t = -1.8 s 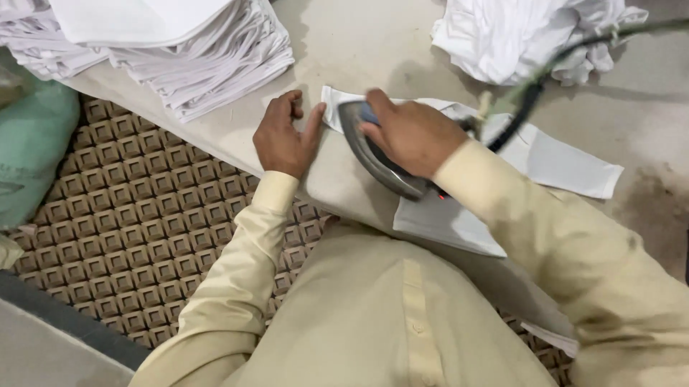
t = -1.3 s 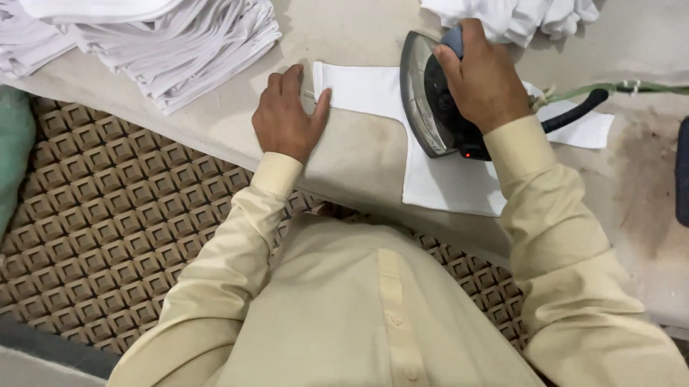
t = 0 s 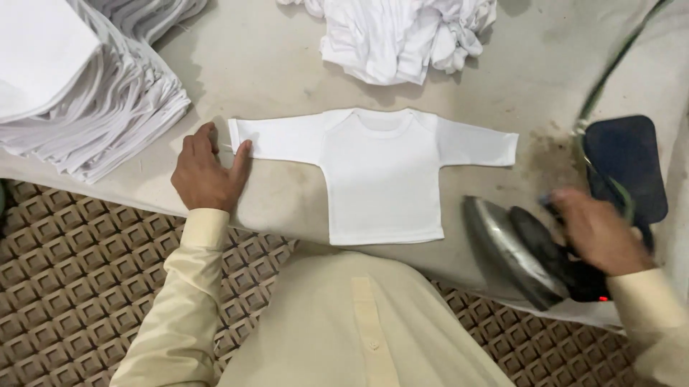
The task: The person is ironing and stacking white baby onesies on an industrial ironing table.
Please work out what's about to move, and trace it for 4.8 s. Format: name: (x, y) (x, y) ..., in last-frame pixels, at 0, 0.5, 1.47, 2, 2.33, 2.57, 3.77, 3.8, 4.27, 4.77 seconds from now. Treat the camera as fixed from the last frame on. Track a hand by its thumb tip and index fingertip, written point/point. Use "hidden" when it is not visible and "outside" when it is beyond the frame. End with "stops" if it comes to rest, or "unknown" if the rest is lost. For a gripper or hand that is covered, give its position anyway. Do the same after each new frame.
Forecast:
black and steel steam iron: (533, 253) (601, 176) stops
white long-sleeved baby shirt: (382, 175) (380, 171) outside outside stops
white long-sleeved baby shirt: hidden hidden hidden hidden outside outside (337, 197) (335, 198) (299, 219) (315, 227)
left hand: (246, 142)/(211, 129) (246, 124)/(224, 122) outside (77, 191)/(61, 191) (219, 203)/(222, 197) (244, 228)/(250, 219) (279, 244)/(286, 234) (272, 242)/(280, 231) (227, 243)/(231, 230) (210, 222)/(227, 237)
right hand: (561, 199)/(547, 213) (531, 134)/(536, 113) unknown

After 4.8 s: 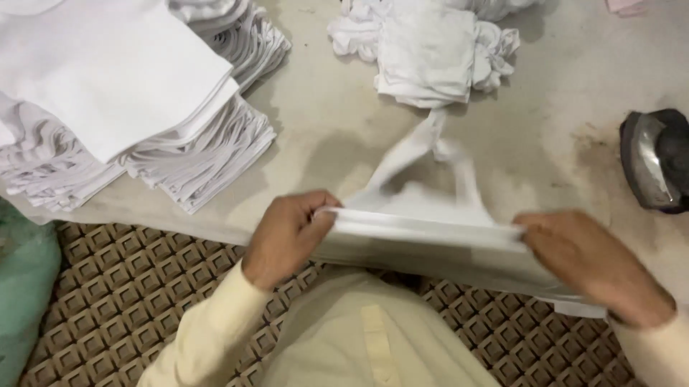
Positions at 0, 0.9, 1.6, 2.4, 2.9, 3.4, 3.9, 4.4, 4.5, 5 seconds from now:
white long-sleeved baby shirt: (422, 204) (450, 175) (450, 167) (436, 161) (439, 176) (443, 177) (453, 179) stops
left hand: (337, 205)/(349, 218) (407, 240)/(409, 228) (335, 157)/(326, 158) (321, 151)/(304, 144) (324, 165)/(299, 142) (430, 167)/(412, 126) (447, 159)/(457, 148) (462, 131)/(458, 134) (464, 131)/(466, 136) (464, 126)/(450, 134)
right hand: (527, 219)/(509, 240) (507, 244)/(496, 228) (520, 140)/(517, 128) (440, 137)/(432, 128) (437, 152)/(426, 143) (409, 252)/(409, 244) (555, 170)/(574, 144) (571, 140)/(583, 131) (566, 144)/(574, 135) (574, 148)/(575, 127)

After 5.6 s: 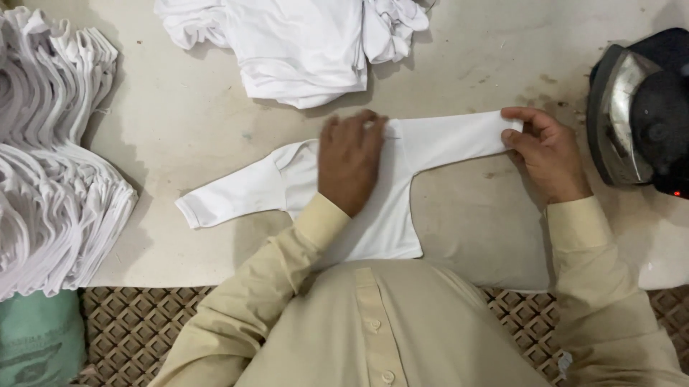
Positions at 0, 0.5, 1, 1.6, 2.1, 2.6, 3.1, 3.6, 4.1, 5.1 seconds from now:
black and steel steam iron: (644, 120) (644, 120) (642, 121) (390, 149) (334, 174) (290, 175) (192, 233) (286, 206) (328, 296) (649, 122)
white long-sleeved baby shirt: (355, 193) (350, 198) (350, 198) (344, 198) (331, 233) (305, 230) (250, 298) (250, 298) (250, 298) (326, 231)
left hand: (379, 141)/(378, 116) (413, 171)/(387, 125) (412, 175)/(389, 126) (412, 255)/(413, 256) (186, 224)/(163, 221) (183, 226)/(171, 206) (143, 237)/(129, 236) (172, 229)/(139, 225) (174, 233)/(140, 225) (170, 204)/(148, 209)
right hand: (504, 133)/(503, 115) (444, 155)/(467, 116) (661, 94)/outside (363, 145)/(382, 120) (305, 181)/(312, 146) (277, 189)/(268, 155) (163, 239)/(174, 209) (270, 166)/(302, 148) (331, 303)/(337, 273) (661, 78)/outside

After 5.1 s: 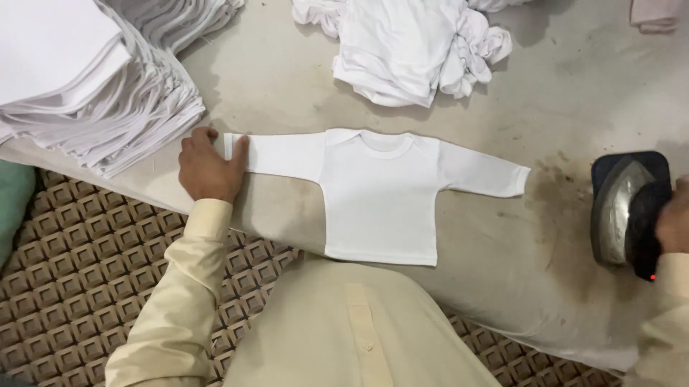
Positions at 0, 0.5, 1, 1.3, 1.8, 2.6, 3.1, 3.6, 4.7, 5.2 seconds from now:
white long-sleeved baby shirt: (381, 197) (225, 189) (48, 11) (37, 39) stops
white long-sleeved baby shirt: hidden hidden hidden hidden (389, 33) (308, 205) (282, 220) (276, 252) (388, 187) (390, 189)
left hand: (241, 136)/(216, 135) outside unknown
right hand: (646, 193)/(679, 177) (423, 149)/(424, 145) outside (212, 27)/outside (352, 64)/(359, 48) (365, 234)/(384, 215) (338, 269)/(345, 265) (466, 253)/(486, 267) (436, 263)/(435, 247) (532, 158)/(542, 142)

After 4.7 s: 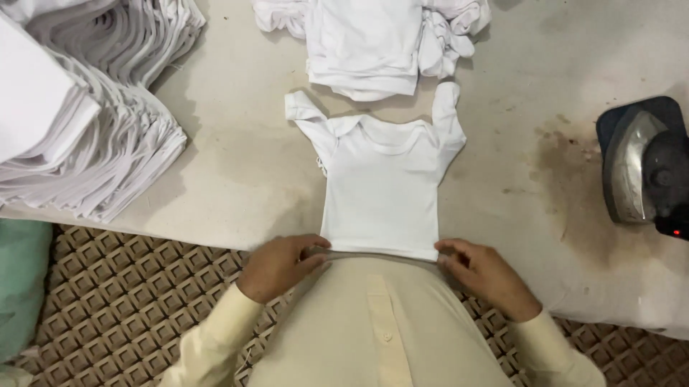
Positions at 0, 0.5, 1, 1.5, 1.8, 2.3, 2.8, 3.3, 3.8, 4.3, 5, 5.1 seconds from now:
left hand: (320, 251)/(325, 234) (256, 128)/(253, 145) (231, 125)/(228, 140) (246, 136)/(237, 153) (239, 163)/(212, 152) (367, 159)/(346, 121) (366, 238)/(366, 216) (412, 135)/(412, 130) (411, 133)/(412, 121) (443, 160)/(443, 125) (451, 168)/(442, 124) (450, 168)/(441, 123)
right hand: (443, 254)/(440, 237) (526, 128)/(534, 109) (361, 141)/(367, 133) (377, 142)/(372, 134) (355, 147)/(340, 129) (325, 246)/(334, 240) (443, 238)/(447, 224) (528, 153)/(541, 138) (532, 162)/(533, 143) (525, 164)/(529, 144) (645, 139)/outside (682, 137)/outside

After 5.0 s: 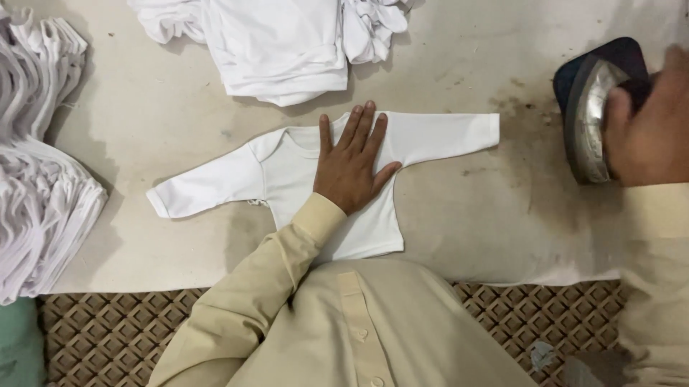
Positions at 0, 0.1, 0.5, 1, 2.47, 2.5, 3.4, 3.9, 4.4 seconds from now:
black and steel steam iron: (608, 120) (623, 127) (454, 150) (364, 130) (319, 165) (310, 154) (409, 146) (489, 237) (597, 109)
left hand: (400, 164)/(383, 116) (399, 164)/(381, 116) (378, 165)/(356, 113) (155, 205)/(153, 203) (150, 212)/(112, 207) (150, 212)/(112, 207) (323, 226)/(295, 193) (334, 231)/(302, 191) (202, 183)/(164, 181)
right hand: (601, 97)/(650, 58) (640, 88)/(672, 71) (450, 153)/(449, 124) (327, 131)/(328, 103) (246, 166)/(265, 149) (239, 155)/(259, 139) (380, 129)/(407, 120) (492, 227)/(479, 216) (590, 86)/(658, 53)

